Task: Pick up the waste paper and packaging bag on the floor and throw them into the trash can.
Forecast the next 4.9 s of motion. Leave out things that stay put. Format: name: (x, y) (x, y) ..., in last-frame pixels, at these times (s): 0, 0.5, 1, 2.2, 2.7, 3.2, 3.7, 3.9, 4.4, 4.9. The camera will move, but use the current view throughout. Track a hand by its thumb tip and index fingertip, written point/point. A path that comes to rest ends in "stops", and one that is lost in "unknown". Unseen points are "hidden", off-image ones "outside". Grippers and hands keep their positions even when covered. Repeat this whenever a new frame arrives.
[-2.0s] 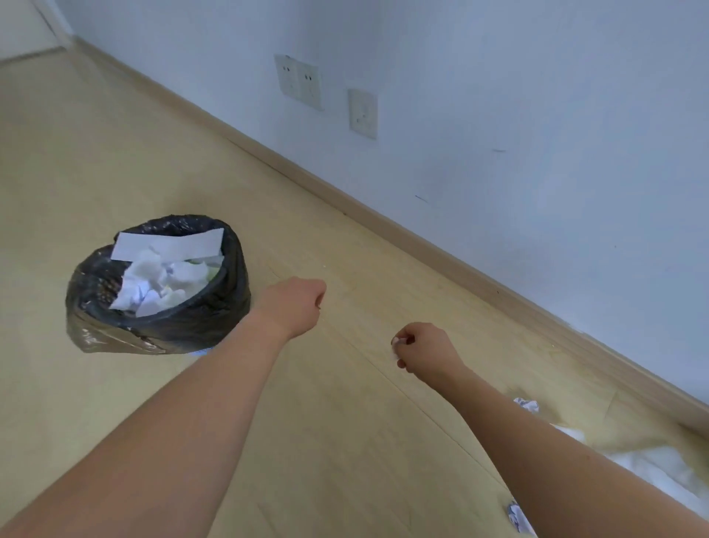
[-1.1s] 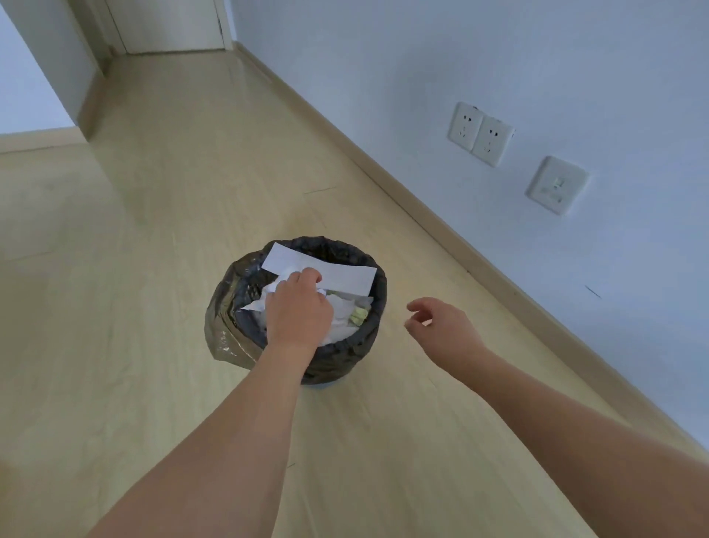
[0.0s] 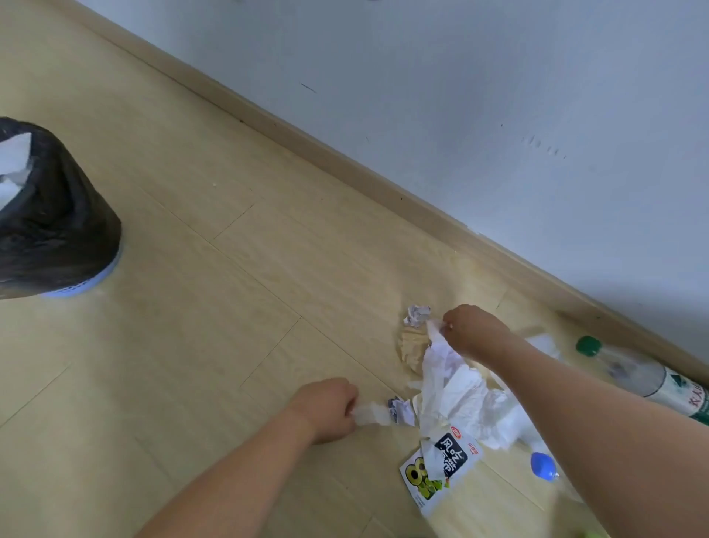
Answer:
crumpled brown paper: (412, 347) (412, 347) (412, 347) (412, 347) (412, 347) (397, 334) (387, 303) (367, 293) (174, 156) outside
crumpled bluish-white paper: (441, 353) (441, 353) (441, 353) (441, 353) (441, 353) (441, 353) (421, 320) (422, 307) (278, 197) outside
short tissue strip: (371, 414) (294, 292) outside hidden hidden hidden hidden hidden hidden hidden
small thin tissue scrap: (439, 325) (411, 269) (146, 148) hidden hidden hidden hidden hidden hidden hidden
left hand: (350, 410)/(346, 409) (268, 280)/(273, 283) outside (330, 311)/(343, 290) (409, 333)/(400, 317) (389, 321)/(384, 320) (372, 301)/(367, 300) (344, 288)/(347, 285) (118, 124)/(169, 140) outside
right hand: (448, 322)/(453, 337) (432, 262)/(430, 283) (159, 141)/(156, 155) (448, 318)/(450, 300) (455, 339)/(460, 328) (429, 353)/(436, 329) (431, 330)/(424, 327) (434, 324)/(428, 326) (322, 212)/(314, 223) outside

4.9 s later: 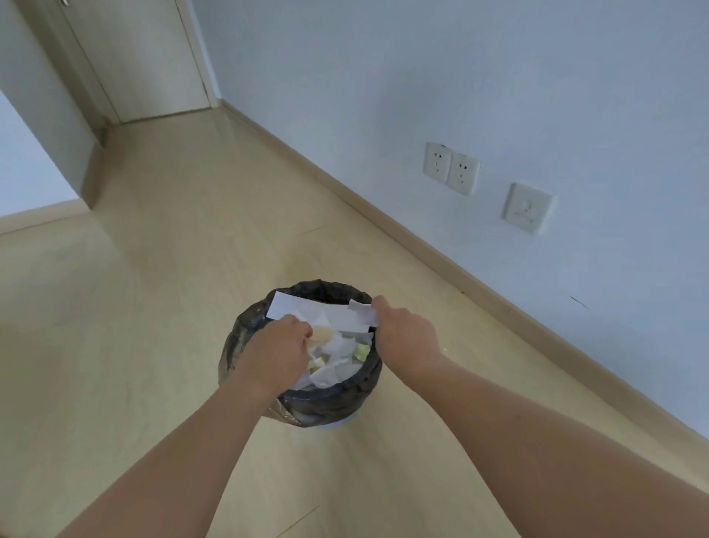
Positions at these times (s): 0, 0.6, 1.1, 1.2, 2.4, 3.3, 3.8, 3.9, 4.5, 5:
crumpled brown paper: (319, 336) (306, 356) stops
crumpled bluish-white paper: (363, 312) (334, 348) (334, 348) (334, 348) (334, 348) (334, 348) (334, 348) (334, 348) (334, 348) hidden
small white paper ball: outside outside outside outside hidden (439, 342) (297, 362) hidden hidden hidden
long tissue strip: outside outside outside outside outside (565, 383) (337, 361) (334, 378) (352, 399) (350, 353)
left hand: (299, 333)/(309, 331) (306, 399)/(306, 390) (423, 345)/(422, 339) (483, 371)/(483, 361) outside (444, 344)/(443, 346) (297, 352)/(298, 346) (291, 356)/(291, 335) (334, 385)/(338, 389) (338, 341)/(331, 331)
right hand: (392, 328)/(383, 309) (350, 358)/(361, 366) (535, 396)/(515, 371) (609, 434)/(583, 404) outside (584, 370)/(576, 373) (357, 338)/(349, 345) (364, 341)/(360, 352) (498, 385)/(489, 381) (484, 423)/(472, 404)

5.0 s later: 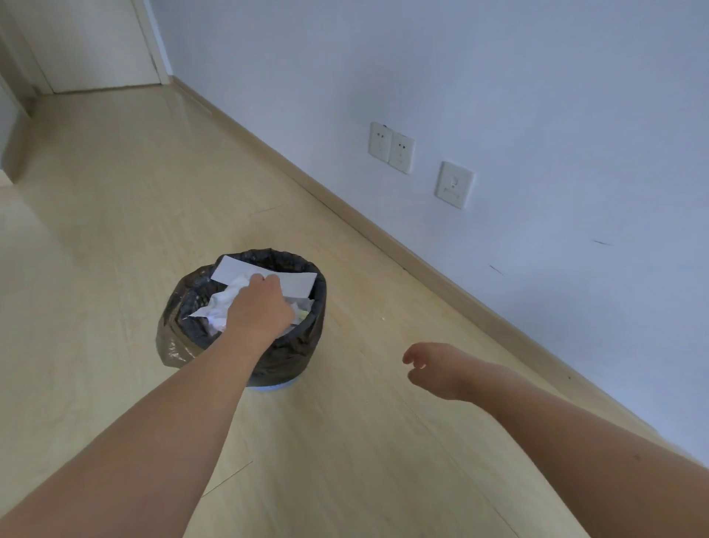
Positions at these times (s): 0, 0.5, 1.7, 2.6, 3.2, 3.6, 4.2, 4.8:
long tissue strip: (295, 314) hidden hidden (275, 320) (275, 320) (275, 320) (275, 320) hidden
wide white tissue piece: outside outside outside (277, 263) (237, 303) (220, 309) (212, 307) (212, 307)
torn white tissue bit: hidden hidden outside (345, 226) (274, 271) (301, 278) (318, 290) hidden
thin curled tissue scrap: hidden hidden hidden hidden hidden hidden (481, 507) outside
left hand: (280, 298)/(274, 290) (576, 444)/(571, 426) (681, 534)/(658, 533) (244, 236)/(245, 245) (231, 312)/(241, 304) (233, 287)/(244, 273) (425, 395)/(419, 389) outside
right hand: (410, 369)/(403, 355) outside/(704, 517) outside (356, 226)/(347, 224) (277, 270)/(280, 276) (301, 278)/(304, 276) (524, 414)/(509, 396) outside

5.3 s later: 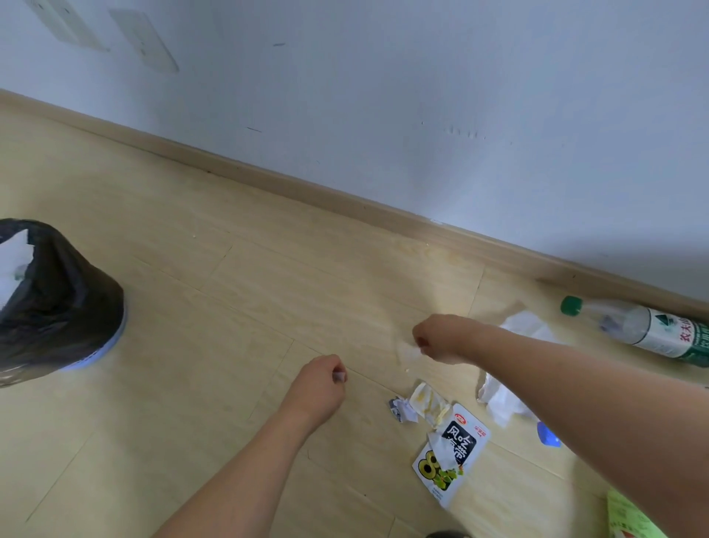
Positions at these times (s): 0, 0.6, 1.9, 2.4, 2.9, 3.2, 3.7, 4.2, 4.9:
printed paper ball: (404, 409) (404, 409) (404, 409) (404, 409) (397, 415) (365, 383) (107, 242) (2, 291) outside
thin curled tissue scrap: (339, 377) (59, 245) hidden hidden hidden hidden hidden hidden hidden
small off-white tissue scrap: (411, 354) (186, 233) hidden hidden hidden hidden hidden hidden hidden
yellow-stained tissue: (429, 404) (429, 404) (429, 404) (429, 404) (422, 403) (417, 366) (191, 241) outside hidden
left hand: (333, 373)/(343, 380) (65, 229)/(85, 236) (30, 259)/(52, 247) (352, 375)/(357, 364) (391, 404)/(390, 396) (364, 376)/(357, 378) (103, 234)/(102, 237) outside outside
right hand: (426, 342)/(425, 347) (204, 229)/(199, 236) (107, 234)/(106, 220) (413, 344)/(409, 335) (425, 393)/(428, 381) (418, 359)/(422, 353) (209, 231)/(207, 234) outside (16, 263)/(6, 237)

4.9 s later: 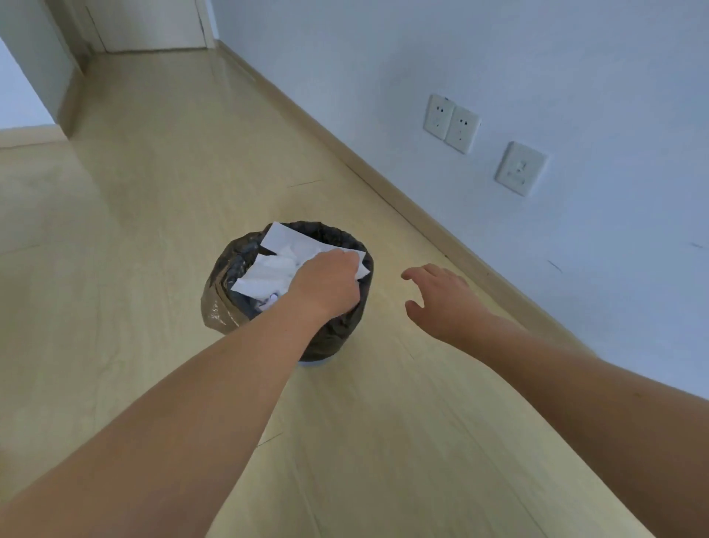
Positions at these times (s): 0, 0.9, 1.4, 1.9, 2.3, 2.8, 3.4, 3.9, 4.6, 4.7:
small white tissue piece: outside outside outside outside (642, 484) (397, 264) hidden hidden hidden hidden
large white tissue sheet: outside outside outside outside outside (526, 287) (293, 262) hidden hidden hidden
left hand: (344, 272)/(352, 271) outside outside outside (631, 463)/(642, 471) (384, 249)/(380, 259) (271, 283)/(271, 294) (362, 254)/(355, 254) outside outside
right hand: (408, 298)/(402, 270) outside outside outside outside (520, 249)/(515, 244) (334, 293)/(330, 288) (457, 275)/(437, 253) outside outside

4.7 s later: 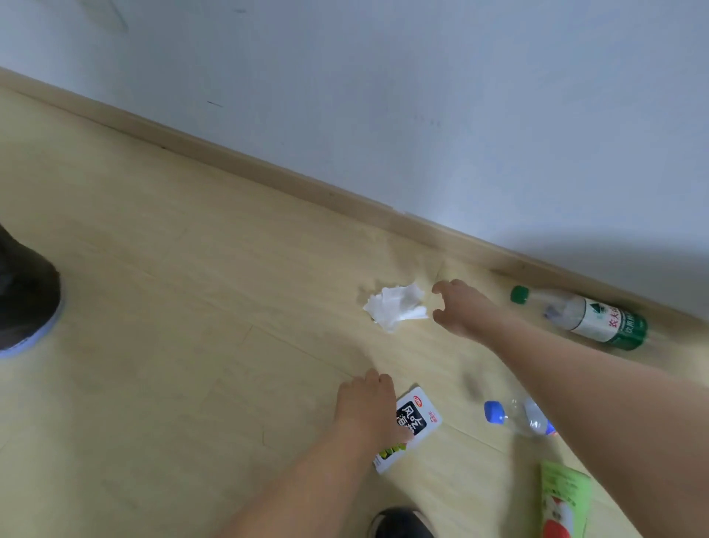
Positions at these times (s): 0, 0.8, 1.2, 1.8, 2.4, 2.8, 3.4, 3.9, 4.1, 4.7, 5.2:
seaweed snack packet: (408, 425) (339, 383) (285, 318) (20, 224) outside outside outside stops
narrow white tissue piece: hidden hidden (391, 273) (147, 201) outside outside outside stops
folded white tissue: (398, 304) (398, 304) (398, 304) (398, 304) (398, 304) (398, 304) (398, 304) (398, 304) (414, 300) (401, 279) (351, 221)
triangular tissue scrap: hidden hidden hidden hidden hidden hidden hidden (394, 309) (398, 303) (353, 295) (235, 228)
left hand: (409, 429)/(380, 392) (331, 376)/(327, 375) (276, 310)/(270, 308) outside/(3, 211) outside outside (163, 228)/(178, 223) (392, 326)/(390, 306) (394, 307)/(393, 307) (335, 289)/(336, 298) (217, 224)/(217, 226)
right hand: (439, 310)/(434, 286) (376, 309)/(382, 302) (387, 253)/(388, 260) (115, 187)/(122, 198) outside outside (273, 203)/(262, 196) (429, 303)/(417, 286) (416, 311)/(414, 289) (429, 280)/(430, 294) (360, 198)/(373, 210)

